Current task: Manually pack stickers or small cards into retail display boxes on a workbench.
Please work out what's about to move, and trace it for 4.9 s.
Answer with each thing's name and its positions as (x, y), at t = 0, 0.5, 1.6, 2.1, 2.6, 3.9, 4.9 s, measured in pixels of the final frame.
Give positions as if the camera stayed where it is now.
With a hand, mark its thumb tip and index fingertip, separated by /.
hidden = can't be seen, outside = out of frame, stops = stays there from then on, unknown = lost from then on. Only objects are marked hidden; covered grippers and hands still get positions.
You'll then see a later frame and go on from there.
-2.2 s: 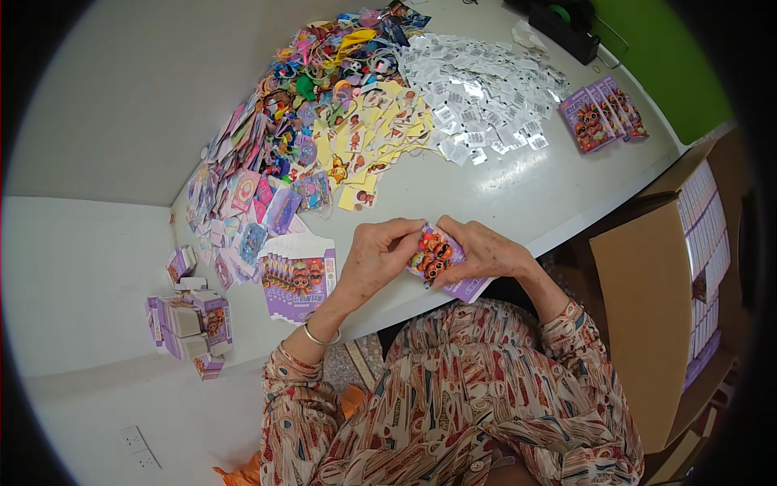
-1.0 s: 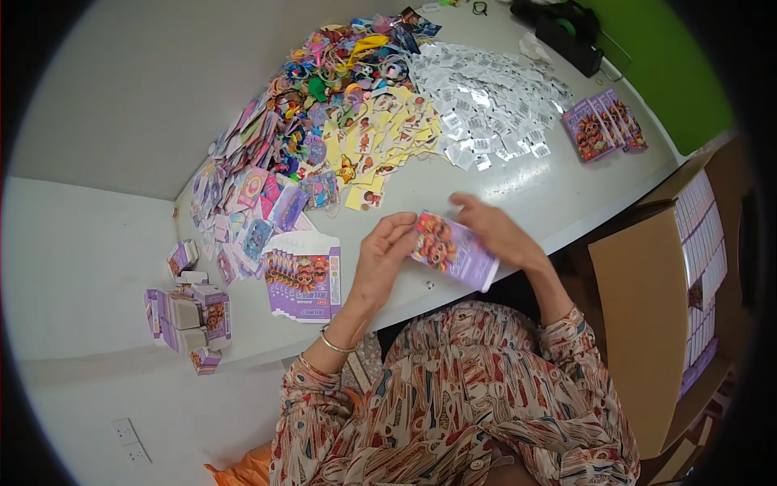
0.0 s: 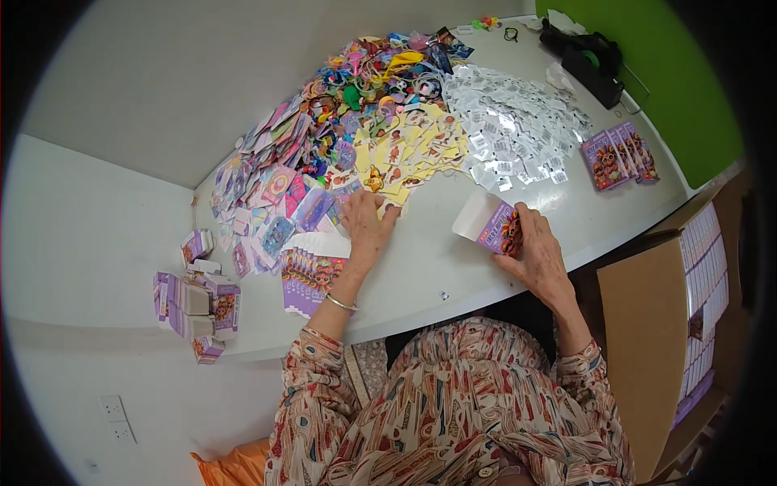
purple doll-print retail box: (495, 227) (487, 231) (558, 223) (556, 223) (529, 220) (476, 228) (474, 226)
small white barcode label: hidden hidden hidden (466, 169) (442, 167) hidden hidden
left hand: (395, 209)/(377, 205) (377, 193)/(376, 192) (485, 184)/(478, 173) (466, 169)/(460, 164) (447, 170)/(448, 164) (333, 195)/(324, 196) (389, 142)/(385, 134)
right hand: (501, 259)/(520, 202) (496, 263)/(514, 208) (547, 256)/(579, 214) (550, 253)/(582, 215) (527, 255)/(555, 211) (483, 261)/(502, 213) (477, 260)/(498, 213)

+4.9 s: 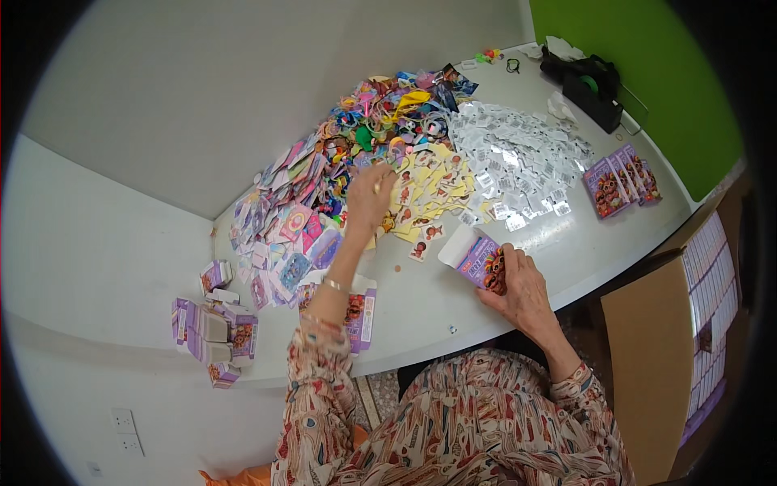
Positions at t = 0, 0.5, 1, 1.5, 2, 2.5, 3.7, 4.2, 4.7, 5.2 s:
round purple trinket in clear wrap: hidden hidden hidden (356, 206) (397, 219) (446, 237) (477, 250) (483, 248) hidden hidden
left hand: (401, 183)/(396, 175) (379, 162)/(375, 161) (355, 148)/(348, 153) (365, 210)/(351, 201) (390, 201)/(392, 197) (441, 216)/(443, 215) (467, 271)/(467, 251) (471, 276)/(474, 248) (475, 272)/(484, 252) (467, 272)/(467, 244)
right hand: (484, 294)/(504, 248) (483, 291)/(503, 253) (483, 292)/(504, 251) (483, 293)/(503, 250) (476, 284)/(496, 246) (476, 292)/(497, 249) (473, 286)/(489, 238) (474, 286)/(492, 236) (477, 285)/(495, 235) (470, 289)/(484, 238)

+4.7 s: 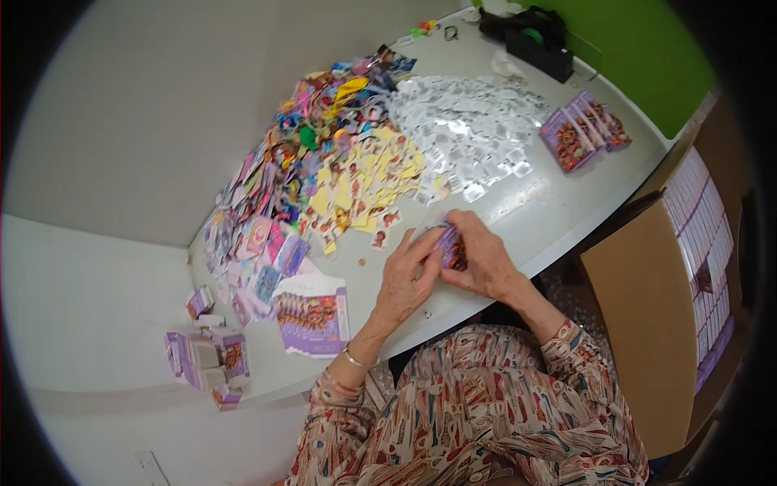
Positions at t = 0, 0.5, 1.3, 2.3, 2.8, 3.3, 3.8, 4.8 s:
purple doll-print retail box: (450, 247) (463, 247) (447, 252) (466, 255) (474, 253) (495, 222) (500, 216) (500, 216)
purple doll-print retail box: (323, 315) (323, 315) (323, 315) (323, 315) (323, 315) (323, 315) (323, 315) (402, 274)
left hand: (439, 255)/(444, 233) (430, 257)/(425, 228) (429, 244)/(428, 229) (430, 274)/(427, 241) (439, 263)/(440, 231) (459, 287)/(452, 251) (316, 271)/(297, 252) (397, 260)/(388, 265)
right hand: (444, 267)/(451, 213) (438, 272)/(442, 219) (448, 276)/(453, 219) (440, 280)/(444, 224) (445, 274)/(449, 217) (489, 235)/(511, 180) (465, 256)/(472, 210) (393, 306)/(422, 234)

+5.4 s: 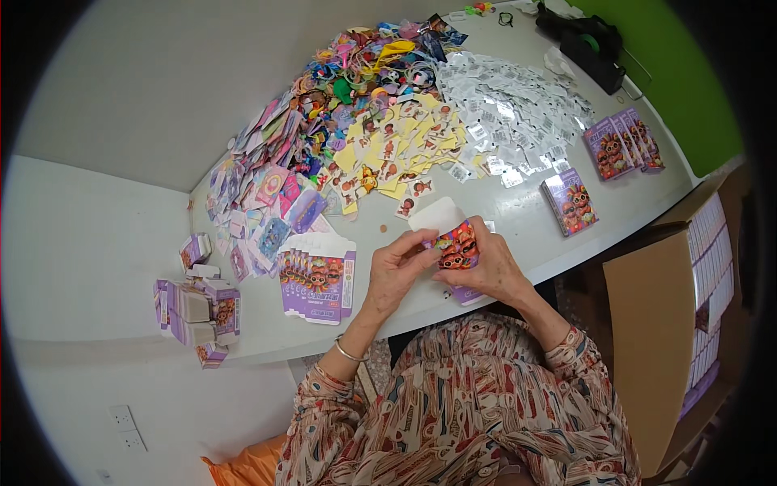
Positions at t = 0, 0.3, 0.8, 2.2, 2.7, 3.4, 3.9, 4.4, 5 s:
purple doll-print retail box: (456, 252) (453, 263) (460, 266) (462, 268) (537, 213) (543, 220) stops
purple doll-print retail box: (327, 278) (327, 278) (327, 278) (327, 278) (331, 278) (419, 251) (443, 241) (455, 264) (461, 261)
left hand: (433, 257)/(431, 229) (438, 271)/(441, 224) (442, 280)/(451, 233) (443, 260)/(450, 236) (359, 284)/(344, 245) (422, 224)/(413, 222) (416, 253)/(403, 213) (426, 270)/(432, 234) (443, 267)/(449, 221)
right hand: (438, 280)/(459, 233) (444, 293)/(462, 241) (448, 295)/(466, 245) (453, 288)/(468, 240) (519, 235)/(551, 169) (408, 288)/(442, 219) (436, 277)/(455, 230) (448, 293)/(453, 252) (454, 291)/(457, 248)

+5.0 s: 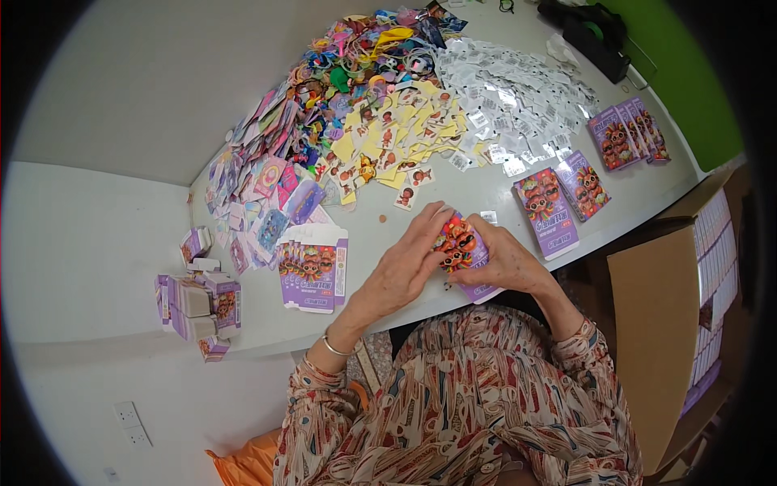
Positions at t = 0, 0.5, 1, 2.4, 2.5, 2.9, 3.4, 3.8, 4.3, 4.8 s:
purple doll-print retail box: (461, 253) (466, 263) (467, 271) (475, 279) (467, 263) (534, 219) (555, 212) (578, 205) (577, 205) (551, 215)
cartoon doll sticker: (406, 196) (406, 196) (406, 196) (406, 196) (406, 196) (406, 196) (426, 205) (491, 227) (463, 176) (460, 157)
left hand: (443, 258)/(449, 211) (432, 240)/(439, 225) (435, 253)/(437, 237) (429, 258)/(431, 236) (423, 248)/(429, 232) (424, 218)/(414, 203) (420, 203)/(412, 202) (488, 224)/(485, 215) (457, 169)/(452, 159) (443, 156)/(442, 153)
right hand: (454, 282)/(458, 239) (459, 292)/(459, 251) (458, 299)/(459, 255) (466, 292)/(462, 238) (492, 285)/(482, 208) (503, 259)/(533, 195) (551, 239)/(578, 180) (569, 234)/(599, 178) (570, 235)/(599, 183) (537, 239)/(564, 183)

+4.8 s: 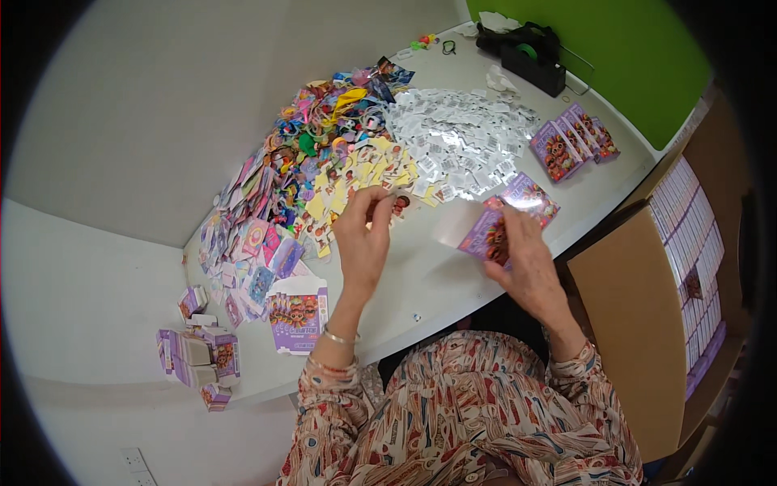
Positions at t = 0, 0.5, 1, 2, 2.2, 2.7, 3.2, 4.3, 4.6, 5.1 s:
purple doll-print retail box: (486, 237) (428, 261) (413, 251) (408, 249) (410, 245) (404, 245) (406, 236) (414, 238) (418, 239) (416, 248)
purple card packet: (285, 256) (285, 256) (288, 258) (379, 242) hidden hidden hidden hidden hidden hidden
small bluish trinket in clear wrap: hidden hidden hidden hidden hidden (335, 147) (323, 164) (397, 214) (404, 223) hidden
left hand: (392, 205)/(391, 202) (398, 256)/(400, 246) (288, 250)/(279, 242) (380, 231)/(378, 219) (378, 231)/(377, 222) (339, 150)/(332, 152) (304, 149)/(309, 150) (387, 230)/(386, 216) (390, 242)/(388, 221) (402, 259)/(398, 235)
right hand: (492, 262)/(505, 205) (439, 287)/(435, 231) (425, 282)/(429, 228) (421, 279)/(423, 223) (422, 273)/(426, 222) (421, 276)/(427, 222) (417, 271)/(425, 218) (417, 270)/(431, 223) (415, 268)/(435, 214) (411, 275)/(424, 208)

